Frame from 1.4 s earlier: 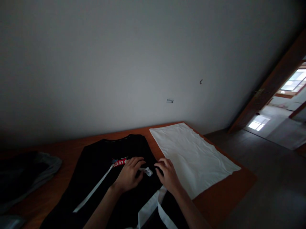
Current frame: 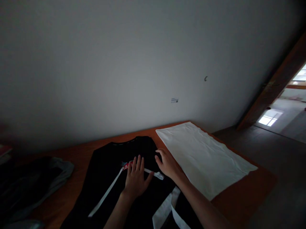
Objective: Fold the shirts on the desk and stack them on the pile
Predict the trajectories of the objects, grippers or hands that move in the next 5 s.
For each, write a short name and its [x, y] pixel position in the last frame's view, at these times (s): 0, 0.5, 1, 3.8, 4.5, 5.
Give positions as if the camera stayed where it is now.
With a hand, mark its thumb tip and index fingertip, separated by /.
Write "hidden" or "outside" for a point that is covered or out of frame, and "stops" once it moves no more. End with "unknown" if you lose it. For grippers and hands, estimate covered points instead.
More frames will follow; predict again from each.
black shirt with white hem and red logo: [128, 190] [128, 190] [128, 190] [131, 212] [126, 199] [125, 210]
left hand: [152, 173]/[144, 159] [149, 171]/[139, 158] [112, 177]/[113, 169] outside/[87, 217] outside unknown
right hand: [157, 156]/[154, 152] [141, 152]/[147, 143] [141, 151]/[144, 149] [178, 191]/[174, 189] [188, 204]/[193, 203] [197, 202]/[195, 208]

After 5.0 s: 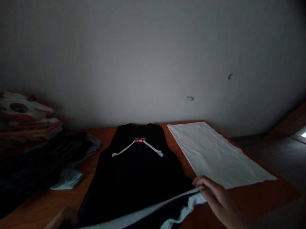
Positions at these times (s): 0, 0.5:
right hand: [199, 185]/[195, 190] [184, 184]/[181, 189]

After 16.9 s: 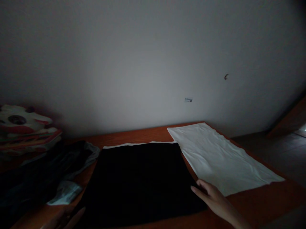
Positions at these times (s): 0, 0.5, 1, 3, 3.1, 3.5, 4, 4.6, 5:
black shirt with white hem and red logo: [141, 183] [141, 189] [140, 191] [191, 161] [216, 158] [194, 178] stops
right hand: [191, 186]/[196, 192] [204, 198]/[202, 190] [163, 187]/[160, 172] [225, 170]/[225, 169] [238, 158]/[240, 159] [228, 167]/[229, 166] [168, 170]/[168, 173] [164, 170]/[166, 172] [161, 169]/[164, 174]

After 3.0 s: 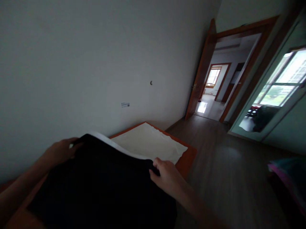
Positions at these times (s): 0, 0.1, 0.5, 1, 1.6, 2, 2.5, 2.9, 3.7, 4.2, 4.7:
black shirt with white hem and red logo: [105, 188] [129, 170] [88, 225] stops
right hand: [151, 169]/[152, 168] [159, 152]/[161, 151] [159, 160]/[160, 159] [99, 204]/[101, 208] [95, 207]/[102, 206] [91, 209]/[99, 210] [83, 200]/[90, 204] [84, 201]/[89, 202] [72, 206]/[83, 198] outside/[66, 196] [60, 214]/[68, 197]

